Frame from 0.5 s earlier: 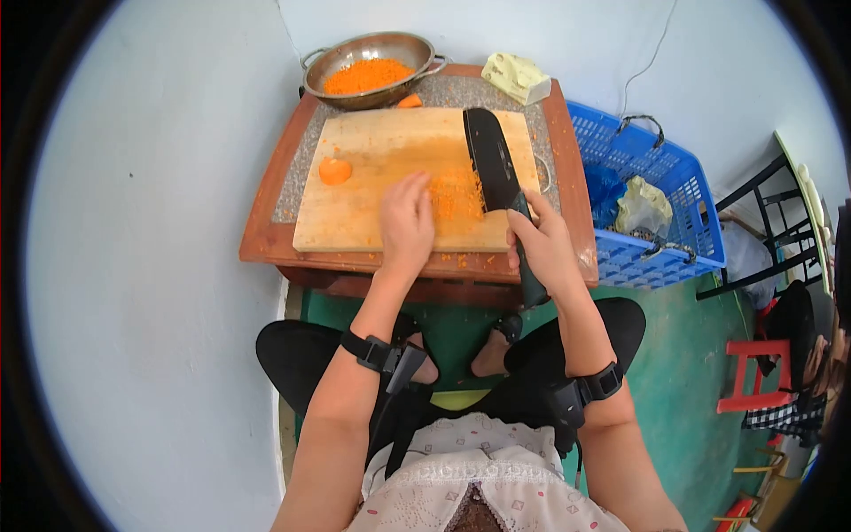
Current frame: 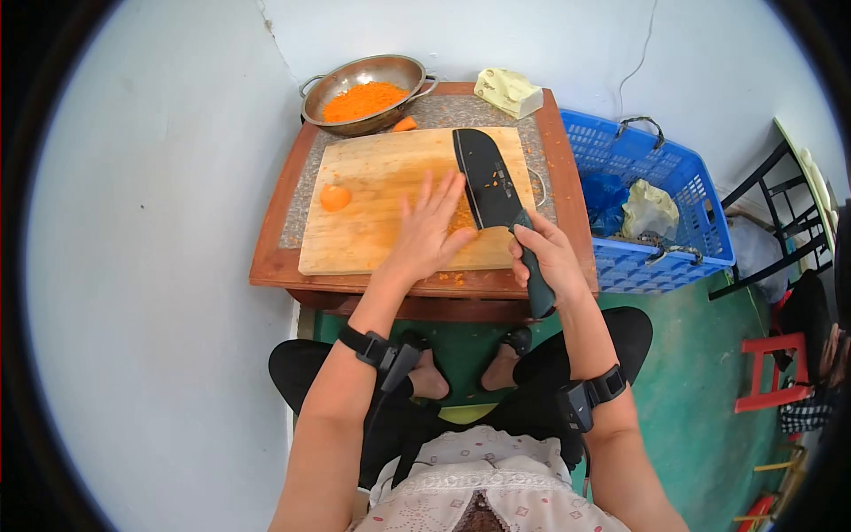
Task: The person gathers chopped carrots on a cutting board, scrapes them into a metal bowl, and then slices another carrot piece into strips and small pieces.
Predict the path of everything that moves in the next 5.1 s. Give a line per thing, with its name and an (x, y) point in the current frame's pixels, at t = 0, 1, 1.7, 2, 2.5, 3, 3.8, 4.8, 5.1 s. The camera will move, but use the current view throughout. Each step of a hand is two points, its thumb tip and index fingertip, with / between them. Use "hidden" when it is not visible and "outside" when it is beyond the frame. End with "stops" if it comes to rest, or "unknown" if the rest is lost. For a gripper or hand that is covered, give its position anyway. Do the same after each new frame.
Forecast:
black cleaver knife: (501, 210) (527, 223) (555, 244) (523, 243) (448, 237) (395, 60) (544, 172) (422, 197) (418, 200)
left hand: (481, 235)/(456, 176) (401, 167)/(465, 179) (414, 178)/(404, 169) (416, 196)/(392, 188) (443, 186)/(419, 175) (385, 13)/(369, 5) (349, 108)/(354, 105) (359, 168)/(351, 159) (354, 153)/(346, 139)
right hand: (517, 227)/(508, 217) (551, 244)/(521, 227) (566, 262)/(560, 246) (529, 263)/(543, 236) (446, 261)/(458, 229) (391, 70)/(396, 47) (549, 184)/(546, 183) (436, 206)/(429, 200) (429, 208)/(422, 207)

